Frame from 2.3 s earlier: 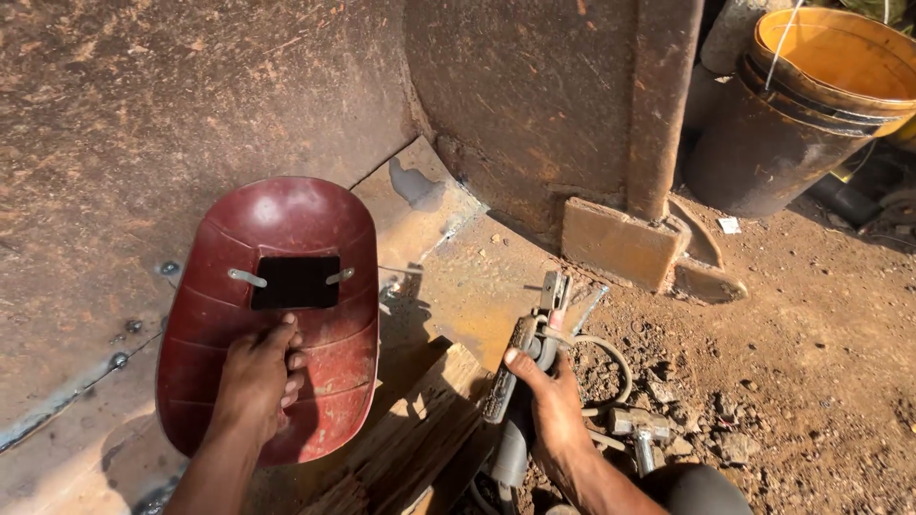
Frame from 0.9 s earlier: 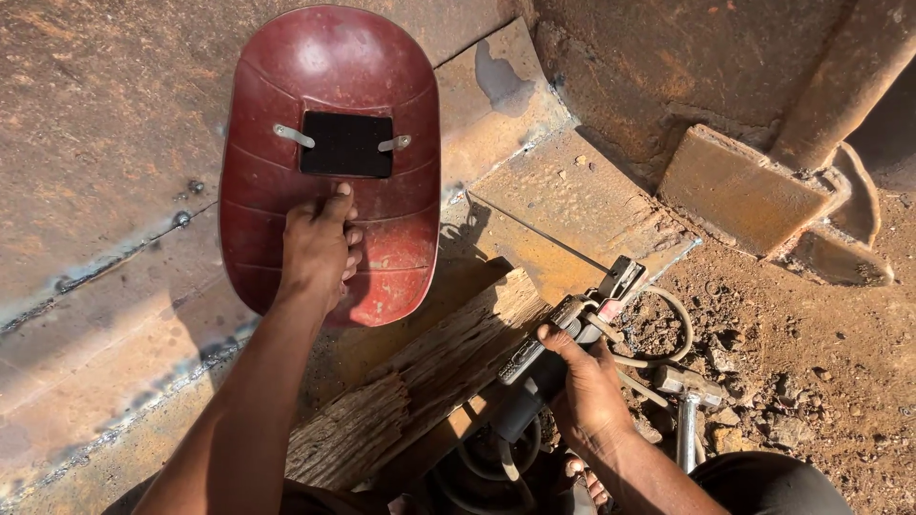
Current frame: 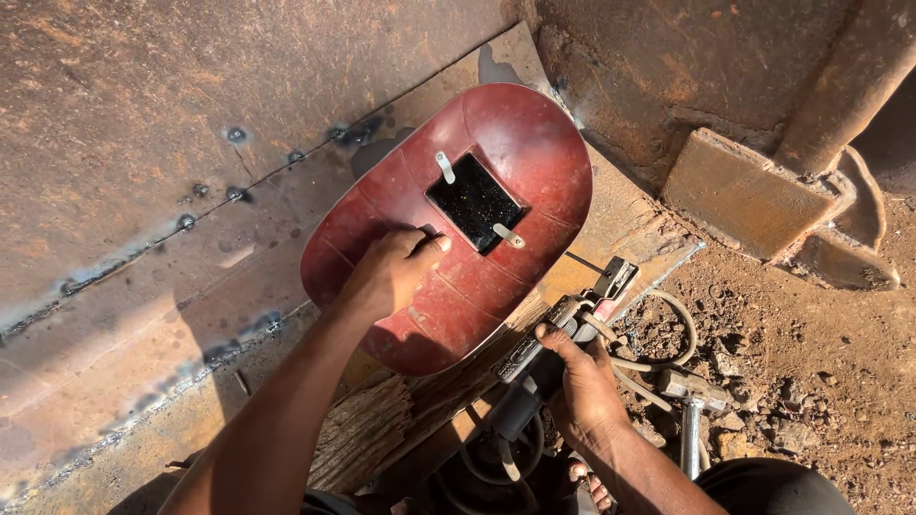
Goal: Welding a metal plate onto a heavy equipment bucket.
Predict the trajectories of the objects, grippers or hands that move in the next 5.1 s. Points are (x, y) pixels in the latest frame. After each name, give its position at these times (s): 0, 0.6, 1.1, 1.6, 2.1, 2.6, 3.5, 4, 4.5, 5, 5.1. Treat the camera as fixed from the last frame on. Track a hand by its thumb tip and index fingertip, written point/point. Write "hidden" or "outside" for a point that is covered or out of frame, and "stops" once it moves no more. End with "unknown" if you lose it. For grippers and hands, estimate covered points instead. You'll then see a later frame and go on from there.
red welding face shield: (449, 226) (448, 225) (347, 174) (387, 185) (459, 225) (449, 220) (370, 176) (428, 199) (452, 219) (390, 174) (364, 173)
electrode holder with welding rod: (561, 343) (562, 344) (567, 340) (561, 341) (561, 340) (563, 340) (564, 337) (561, 336) (561, 336) (576, 321) (572, 326)
left hand: (446, 241)/(423, 268) (444, 238)/(421, 266) (356, 188)/(362, 227) (389, 203)/(392, 239) (455, 242)/(440, 267) (448, 234)/(430, 264) (375, 192)/(380, 233) (425, 217)/(418, 251) (448, 235)/(432, 266) (393, 196)/(393, 234) (374, 187)/(379, 228)
right hand: (541, 334)/(570, 322) (544, 334)/(566, 320) (552, 329)/(573, 322) (545, 331)/(576, 328) (544, 331)/(576, 322) (548, 332)/(572, 321) (548, 328)/(566, 317) (544, 328)/(585, 326) (544, 329)/(578, 323) (557, 318)/(582, 308) (554, 320)/(591, 319)

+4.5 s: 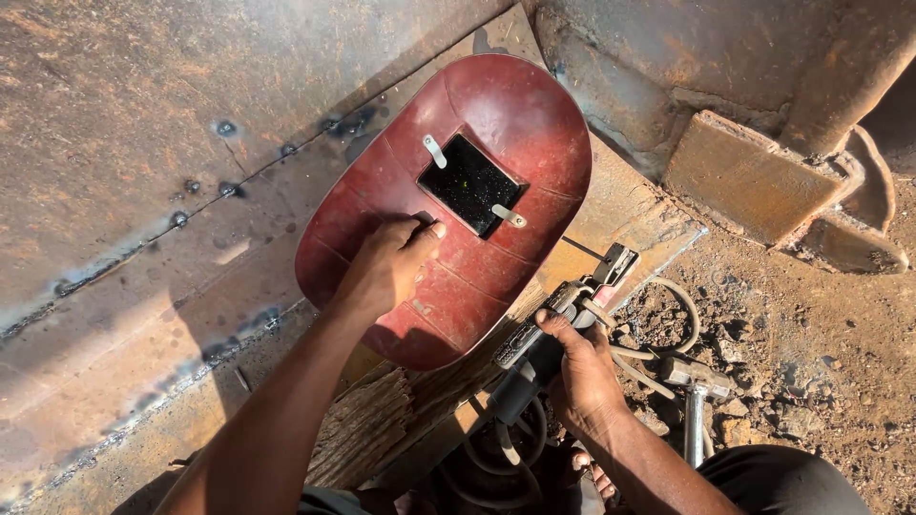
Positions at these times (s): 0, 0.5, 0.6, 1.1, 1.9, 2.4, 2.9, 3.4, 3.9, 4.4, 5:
red welding face shield: (445, 210) (379, 165) (353, 165) (352, 163) (422, 187) (450, 208) (434, 195) (353, 167) (360, 166) (448, 203) (454, 207)
electrode holder with welding rod: (560, 328) (575, 313) (571, 317) (564, 322) (561, 322) (560, 323) (571, 319) (562, 319) stops
left hand: (442, 227)/(427, 259) (383, 189)/(384, 228) (363, 180)/(369, 222) (358, 178)/(369, 223) (418, 209)/(414, 241) (446, 228)/(430, 255) (428, 214)/(421, 237) (359, 186)/(368, 224) (369, 185)/(374, 224) (440, 224)/(431, 248) (446, 226)/(435, 249)

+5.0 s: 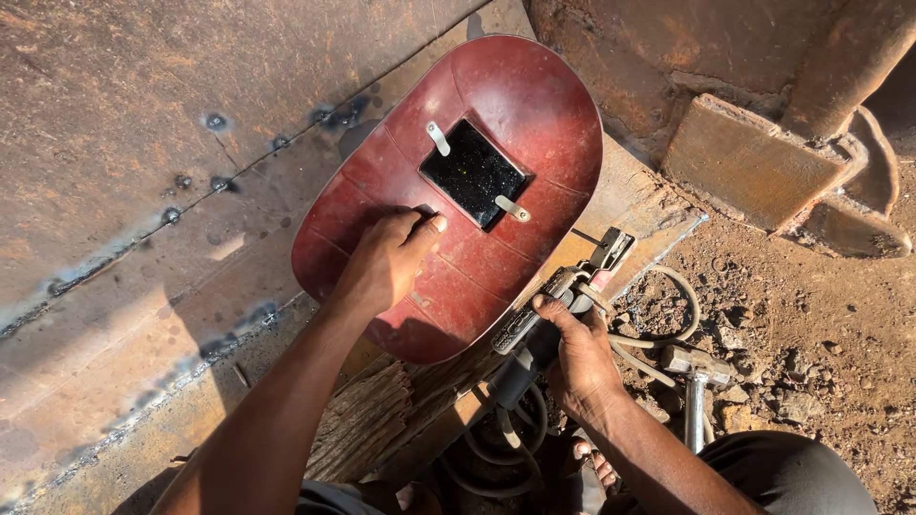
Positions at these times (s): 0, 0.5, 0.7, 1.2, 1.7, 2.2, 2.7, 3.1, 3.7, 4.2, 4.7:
red welding face shield: (449, 199) (330, 159) (333, 161) (352, 155) (438, 183) (441, 188) (414, 166) (338, 160) (371, 161) (453, 200) (446, 195)
electrode holder with welding rod: (557, 313) (574, 299) (566, 301) (561, 305) (557, 306) (558, 306) (576, 295) (564, 300) stops
left hand: (441, 218)/(431, 242) (338, 177)/(350, 217) (336, 176)/(350, 215) (355, 174)/(369, 216) (432, 208)/(427, 240) (435, 212)/(427, 248) (408, 191)/(410, 227) (342, 176)/(357, 213) (376, 180)/(381, 221) (445, 220)/(432, 256) (440, 218)/(431, 253)
right hand: (537, 305)/(564, 294) (556, 293)/(581, 284) (549, 296)/(581, 288) (537, 303)/(594, 306) (537, 301)/(588, 299) (537, 299)/(578, 294) (552, 291)/(586, 289) (546, 291)/(574, 284) (540, 297)/(593, 302) (538, 294)/(567, 288) (538, 297)/(582, 297)

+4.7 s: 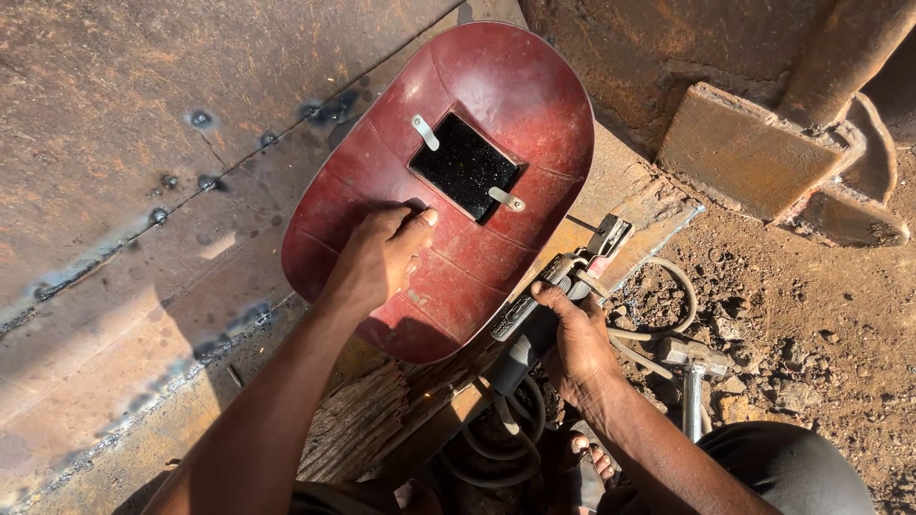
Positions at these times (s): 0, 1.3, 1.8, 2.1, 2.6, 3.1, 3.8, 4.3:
red welding face shield: (439, 190) (330, 148) (321, 144) (359, 150) (455, 190) (445, 186) (319, 158) (332, 157)
electrode holder with welding rod: (557, 299) (562, 293) (560, 294) (558, 295) (559, 296) (558, 296) (608, 279) (582, 286)
left hand: (434, 214)/(425, 249) (338, 168)/(351, 205) (330, 164)/(345, 205) (363, 172)/(370, 213) (443, 215)/(433, 250) (437, 213)/(429, 246) (324, 172)/(340, 213) (339, 169)/(353, 212)
right hand: (534, 293)/(580, 292) (542, 283)/(555, 274) (538, 286)/(560, 281) (538, 287)/(562, 280) (537, 288)/(564, 279) (537, 288)/(559, 280) (590, 264)/(604, 256) (563, 276)/(576, 270)

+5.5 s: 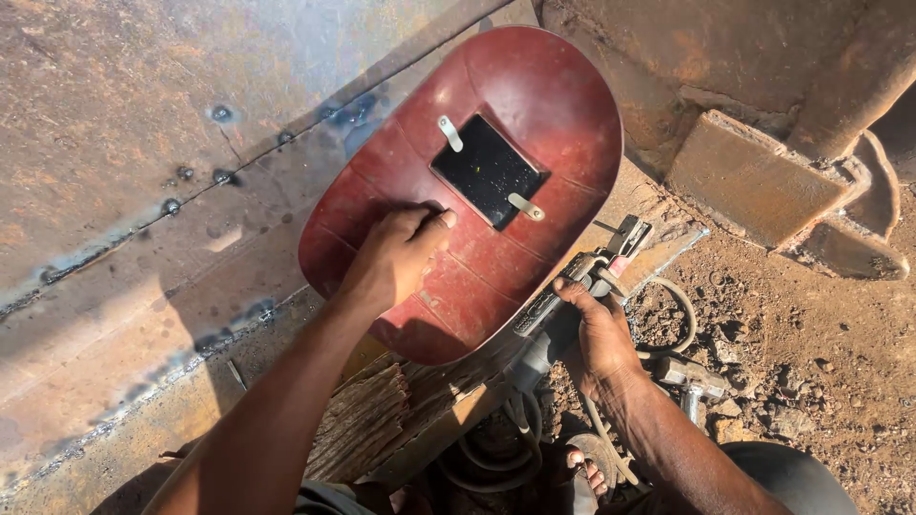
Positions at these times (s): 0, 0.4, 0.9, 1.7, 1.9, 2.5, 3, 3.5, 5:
red welding face shield: (462, 195) (466, 201) (463, 197) (362, 151) (370, 153) (472, 193) (452, 180) (346, 152) (455, 181)
left hand: (451, 215)/(440, 249) (457, 220)/(440, 253) (452, 217)/(438, 251) (366, 167)/(376, 211) (373, 173)/(385, 214) (459, 219)/(448, 252) (442, 205)/(435, 241) (345, 167)/(364, 209) (447, 206)/(439, 237)

